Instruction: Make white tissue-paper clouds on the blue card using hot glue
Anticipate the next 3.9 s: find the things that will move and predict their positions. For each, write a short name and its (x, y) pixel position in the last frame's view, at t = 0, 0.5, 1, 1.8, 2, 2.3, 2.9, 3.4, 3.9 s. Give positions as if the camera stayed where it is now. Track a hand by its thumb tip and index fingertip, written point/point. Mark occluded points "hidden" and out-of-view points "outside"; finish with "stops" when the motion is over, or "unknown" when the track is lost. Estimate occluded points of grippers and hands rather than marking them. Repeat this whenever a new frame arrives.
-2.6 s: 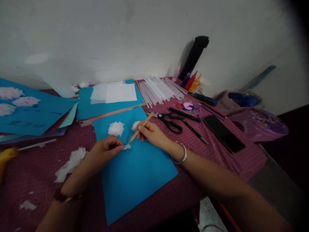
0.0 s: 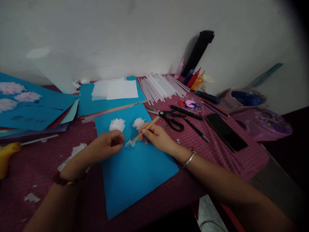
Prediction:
wooden craft stick: (146, 129) (144, 130) (146, 131) (146, 129) (150, 126) (150, 127) (151, 128) (151, 127) (137, 141)
torn white tissue piece: hidden hidden hidden hidden hidden hidden hidden (65, 168) (102, 166)
left hand: (122, 146)/(123, 145) (120, 145)/(122, 143) (119, 145)/(122, 143) (109, 140)/(111, 139) (72, 144)/(73, 144) (93, 164)/(87, 167) (53, 182)/(53, 176) (61, 172)/(61, 173) (100, 165)/(98, 167)
right hand: (141, 130)/(140, 133) (140, 130)/(138, 133) (143, 130)/(141, 134) (143, 127)/(141, 131) (146, 125)/(144, 128) (145, 126)/(144, 129) (147, 126)/(145, 130) (148, 127)/(146, 130) (133, 145)/(130, 146)

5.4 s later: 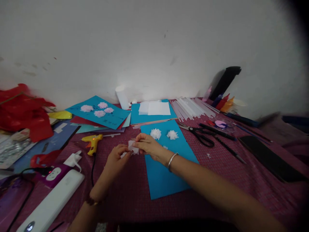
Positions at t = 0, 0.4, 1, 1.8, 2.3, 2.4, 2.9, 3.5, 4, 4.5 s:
wooden craft stick: hidden hidden hidden hidden hidden hidden (144, 140) (163, 136) (178, 133) (182, 143)
torn white tissue piece: (133, 146) (131, 141) (130, 137) (140, 136) (138, 144) (138, 145) (128, 144) (121, 150) (138, 144) (155, 147)
left hand: (132, 152)/(132, 154) (135, 146)/(131, 152) (137, 148)/(134, 150) (141, 145)/(140, 149) (141, 148)/(139, 150) (139, 147)/(138, 149) (131, 146)/(128, 146) (124, 154)/(119, 154) (137, 146)/(133, 148) (154, 146)/(152, 148)
right hand: (133, 145)/(137, 143) (132, 144)/(136, 141) (132, 141)/(134, 138) (141, 139)/(146, 137) (140, 147)/(143, 144) (140, 148)/(143, 145) (143, 147)/(142, 147) (138, 159)/(141, 162) (177, 133)/(177, 134) (181, 142)/(177, 145)

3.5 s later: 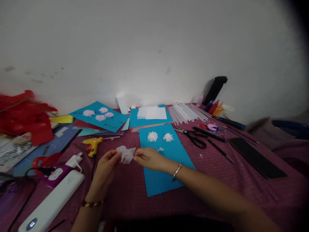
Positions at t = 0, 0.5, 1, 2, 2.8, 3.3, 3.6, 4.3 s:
wooden craft stick: (159, 138) (173, 135) (177, 144) (172, 146) (174, 148) (172, 146) (173, 145) (166, 137)
torn white tissue piece: (121, 150) (137, 145) (153, 148) (151, 148) (151, 147) (158, 147) (158, 143) (159, 146)
left hand: (123, 154)/(119, 154) (135, 147)/(132, 149) (151, 147)/(149, 150) (149, 148)/(148, 150) (149, 146)/(147, 149) (155, 146)/(154, 148) (154, 145)/(153, 147) (158, 151)/(158, 152)
right hand: (136, 159)/(138, 162) (172, 135)/(171, 136) (175, 143)/(172, 146) (172, 146)/(168, 148) (171, 147)/(167, 150) (172, 144)/(169, 148) (172, 144)/(170, 148) (163, 139)/(163, 141)

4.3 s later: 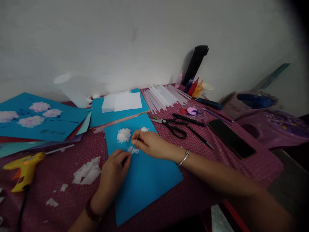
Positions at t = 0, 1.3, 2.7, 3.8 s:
wooden craft stick: (137, 138) (141, 133) stops
left hand: (130, 155)/(131, 156) (129, 152)/(131, 153) (128, 149)/(128, 153) (72, 160)/(74, 161)
right hand: (133, 142)/(134, 144) (138, 131)/(139, 136) (138, 134)/(139, 138) (139, 131)/(140, 134)

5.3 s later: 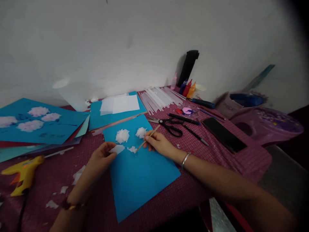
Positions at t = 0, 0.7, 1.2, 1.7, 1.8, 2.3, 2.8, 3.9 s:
wooden craft stick: (149, 137) (148, 137) (152, 135) (155, 133) (154, 134) (151, 139) (151, 139) (145, 149)
white tissue piece: (117, 150) (120, 149) (137, 162) (136, 159) (138, 158) (138, 152) (137, 151) (134, 150)
left hand: (119, 153)/(117, 149) (119, 151)/(115, 154) (136, 161)/(133, 162) (136, 154)/(133, 157) (136, 153)/(133, 157) (133, 150)/(132, 154) (133, 150)/(131, 154) (123, 144)/(122, 146)
right hand: (144, 137)/(145, 139) (144, 137)/(145, 139) (148, 134)/(149, 136) (149, 134)/(151, 136) (149, 136)/(151, 138) (147, 141)/(149, 143) (146, 141)/(147, 144) (144, 151)/(142, 157)

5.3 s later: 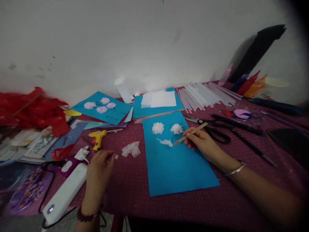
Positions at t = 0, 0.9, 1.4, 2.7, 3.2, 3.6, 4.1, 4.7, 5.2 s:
wooden craft stick: (190, 133) (191, 134) (190, 135) (181, 131) (164, 122) (161, 125) (162, 120) (161, 125) (160, 125)
tiny white tissue scrap: (116, 157) (120, 155) (145, 142) (163, 144) (163, 141) stops
left hand: (116, 155)/(116, 156) (119, 154)/(119, 158) (145, 143)/(143, 147) (162, 143)/(162, 145) (161, 144)/(161, 146) (162, 145)/(161, 147) (162, 144)/(161, 145) stops
right hand: (184, 133)/(185, 136) (186, 133)/(185, 135) (185, 134)/(184, 136) (176, 131)/(173, 133) (162, 121)/(161, 127) (159, 126)/(159, 132) (160, 120)/(159, 125) (159, 126)/(161, 132) (158, 126)/(161, 132)

